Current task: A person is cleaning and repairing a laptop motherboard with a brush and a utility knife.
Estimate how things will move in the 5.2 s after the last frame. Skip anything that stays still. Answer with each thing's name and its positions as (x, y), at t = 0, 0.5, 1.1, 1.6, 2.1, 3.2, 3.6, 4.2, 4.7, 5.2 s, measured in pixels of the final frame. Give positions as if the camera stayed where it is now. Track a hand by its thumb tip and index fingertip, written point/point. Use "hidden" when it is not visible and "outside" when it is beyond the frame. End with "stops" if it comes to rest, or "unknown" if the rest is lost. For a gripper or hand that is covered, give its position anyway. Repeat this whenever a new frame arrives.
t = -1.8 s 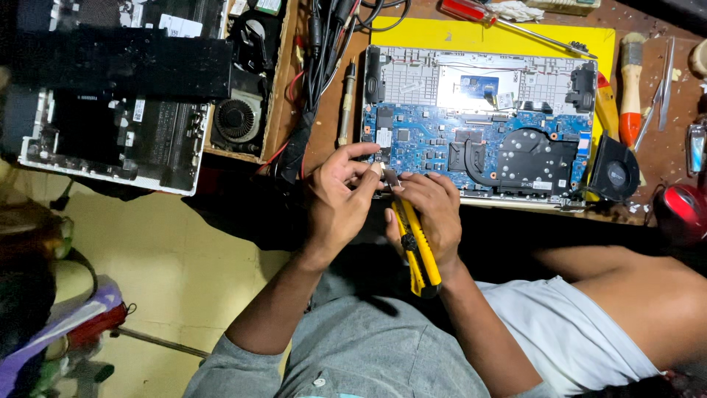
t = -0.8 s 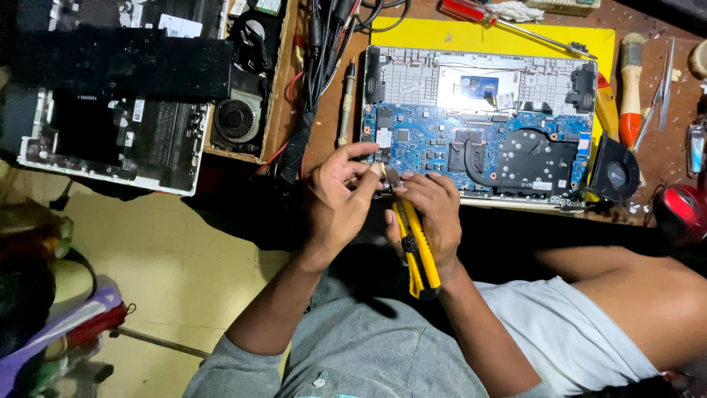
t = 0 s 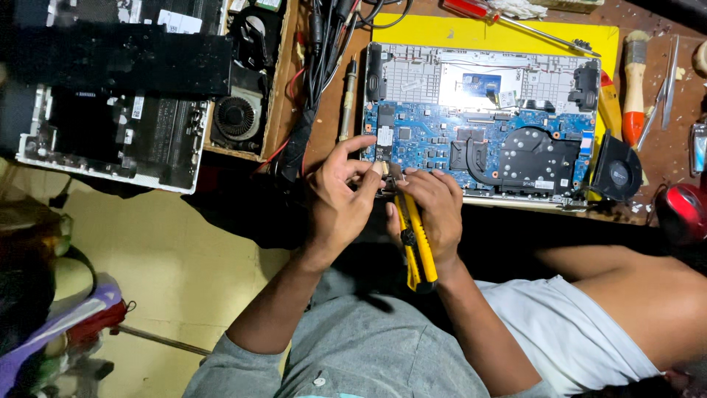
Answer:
yellow utility knife: (413, 235) (411, 236) (412, 236) (413, 239) (417, 242) outside (687, 97) (653, 103) stops
small whitish eraser: hidden hidden hidden hidden hidden hidden hidden hidden (413, 125) (381, 154)
left hand: (374, 167)/(375, 139) (374, 168)/(378, 138) (372, 170)/(377, 142) (372, 171)/(376, 143) (372, 166)/(377, 140) (390, 170)/(393, 154) (390, 168)/(395, 164) (379, 168)/(381, 167) (377, 163)/(382, 155) (376, 160)/(376, 143)
right hand: (385, 204)/(401, 184) (386, 204)/(400, 186) (386, 202)/(400, 184) (383, 207)/(398, 187) (388, 211)/(400, 194) (669, 151)/(661, 167) (656, 114)/(689, 124) (508, 6)/(511, 4) (420, 130)/(431, 103) (388, 160)/(389, 163)

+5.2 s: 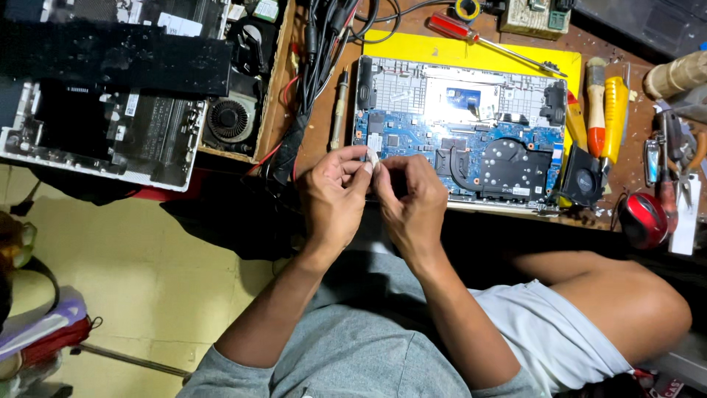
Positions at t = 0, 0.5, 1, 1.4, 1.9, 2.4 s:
small whitish eraser: (373, 159) (402, 153) (384, 177) (387, 175) (399, 177) (396, 177)
right hand: (380, 165)/(381, 168) (408, 159)/(410, 139) (380, 171)/(374, 167) (377, 167)/(376, 165) stops

